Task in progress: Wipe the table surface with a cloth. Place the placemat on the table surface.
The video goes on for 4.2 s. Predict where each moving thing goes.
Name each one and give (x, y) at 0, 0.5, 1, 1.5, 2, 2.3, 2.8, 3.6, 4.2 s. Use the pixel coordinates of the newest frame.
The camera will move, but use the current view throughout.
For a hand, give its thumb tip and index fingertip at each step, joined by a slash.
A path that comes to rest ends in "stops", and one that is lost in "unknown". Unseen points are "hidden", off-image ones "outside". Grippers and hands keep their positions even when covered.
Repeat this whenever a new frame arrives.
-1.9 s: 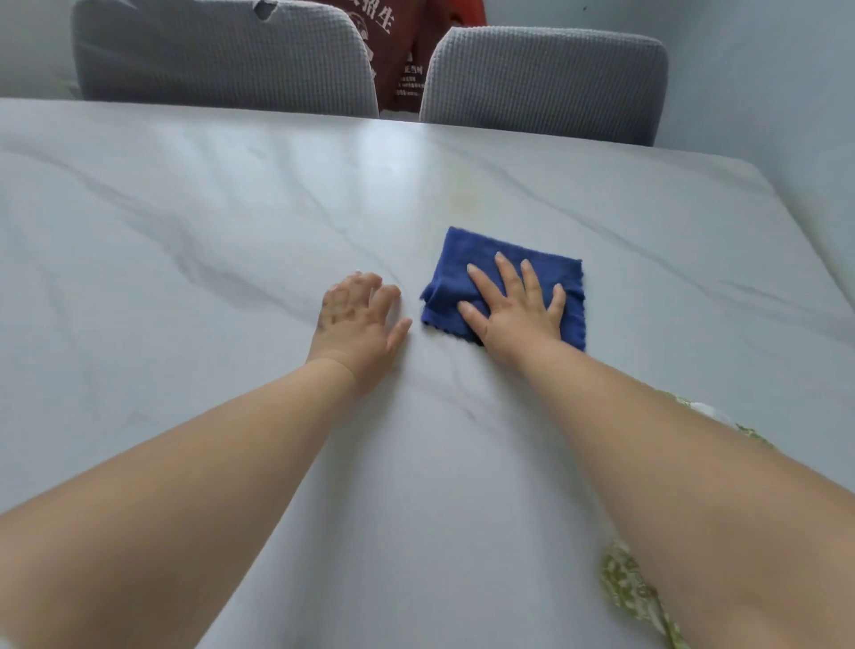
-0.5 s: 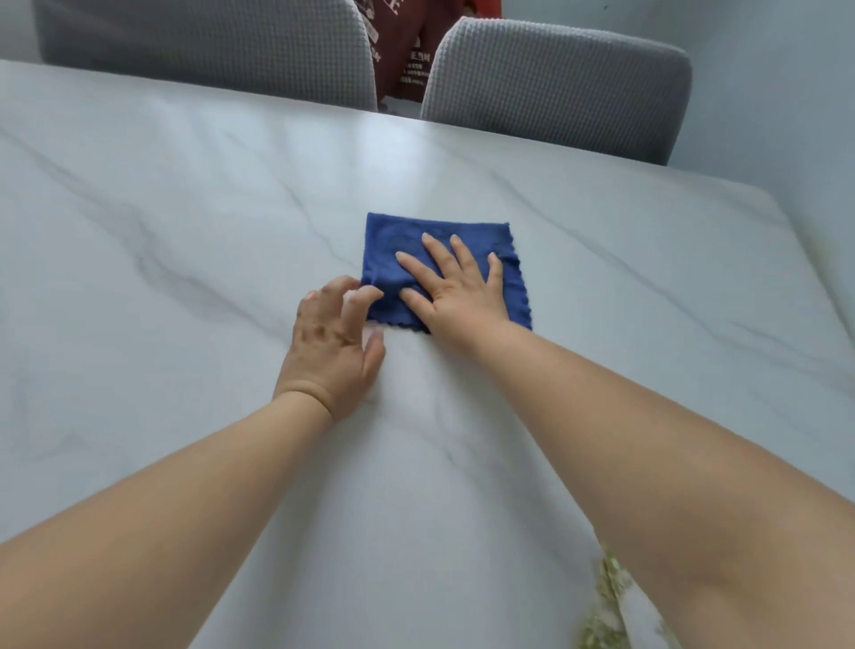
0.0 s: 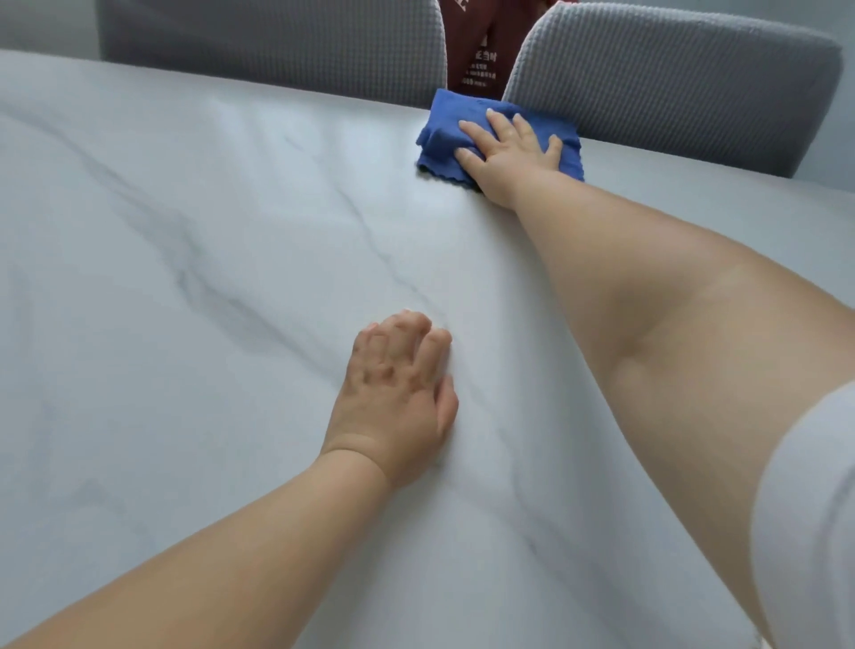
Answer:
blue cloth: (500, 141) (504, 254) (448, 533) (432, 631) outside outside outside outside outside
left hand: (440, 378)/(433, 347) (418, 385)/(422, 356) (342, 566)/(318, 501) outside outside unknown
right hand: (461, 155)/(466, 127) (458, 278)/(468, 234) outside/(380, 546) outside unknown

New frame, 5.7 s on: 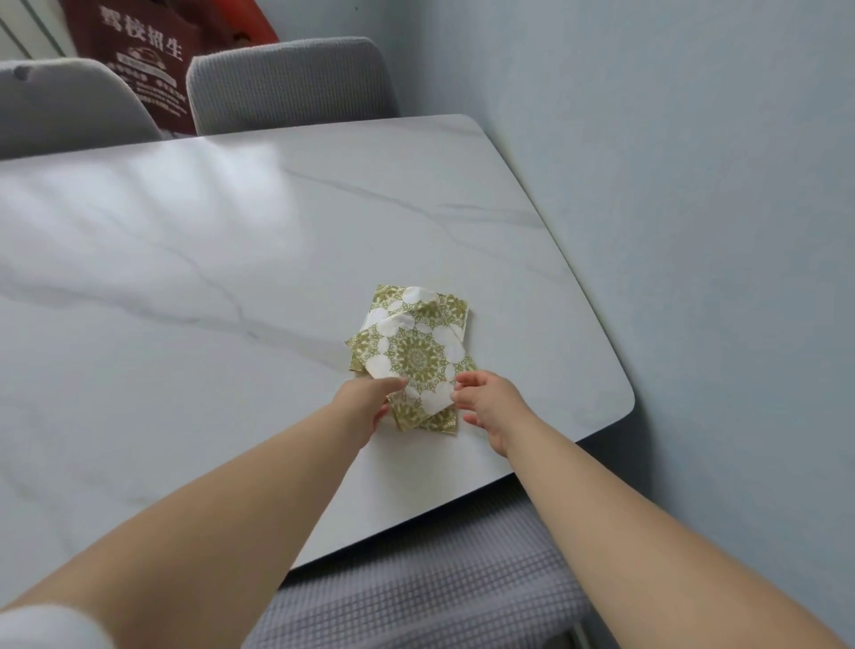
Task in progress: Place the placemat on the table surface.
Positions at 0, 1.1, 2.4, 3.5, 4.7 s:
green and white patterned placemat: (415, 359) (49, 471) outside (9, 530) (9, 530)
green and white patterned placemat: (417, 301) (417, 301) (417, 301) (411, 332) outside
left hand: (408, 382)/(395, 385) outside (0, 529)/(9, 493) (320, 389)/(334, 382) outside
right hand: (451, 398)/(454, 380) (23, 511)/(60, 449) (169, 488)/(193, 455) (365, 338)/(364, 340) outside

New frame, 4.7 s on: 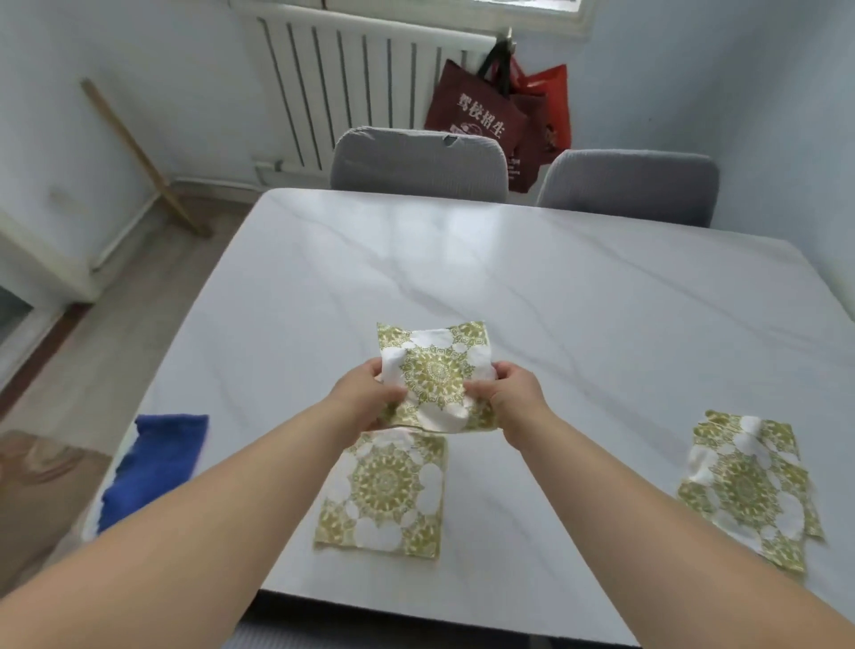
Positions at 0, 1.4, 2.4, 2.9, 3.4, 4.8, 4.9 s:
green and white patterned placemat: (436, 376) (410, 232) stops
green and white patterned placemat: (745, 492) (745, 492) (745, 492) (770, 495) (776, 500) (666, 263) (665, 264)
left hand: (406, 395)/(404, 367) (374, 249)/(379, 227) (539, 370)/(537, 365) (702, 490)/(666, 468) (721, 509)/(705, 509) (638, 277)/(626, 261) (635, 276)/(624, 261)
right hand: (461, 390)/(470, 374) (444, 248)/(451, 241) (633, 406)/(643, 394) (813, 544)/(819, 541) (780, 541)/(797, 545) (694, 275)/(693, 280) (694, 276)/(690, 281)

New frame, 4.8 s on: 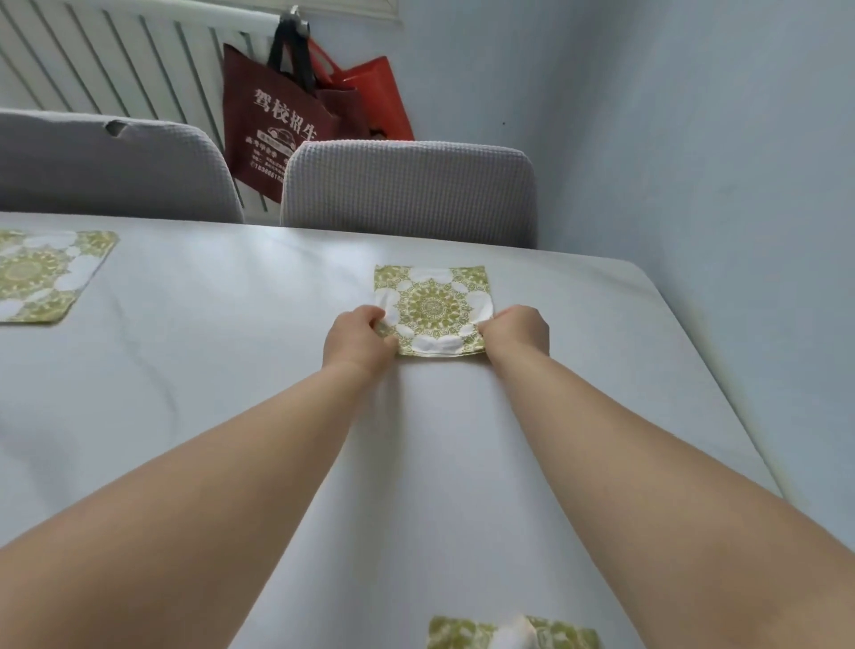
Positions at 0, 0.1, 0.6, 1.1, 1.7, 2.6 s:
green and white patterned placemat: (514, 636) (514, 636) (514, 636) outside outside outside
left hand: (388, 335)/(379, 308) (385, 333)/(377, 307) (386, 385)/(358, 357) outside outside outside
right hand: (486, 324)/(488, 331) (487, 325)/(486, 332) (498, 384)/(510, 382) outside outside outside

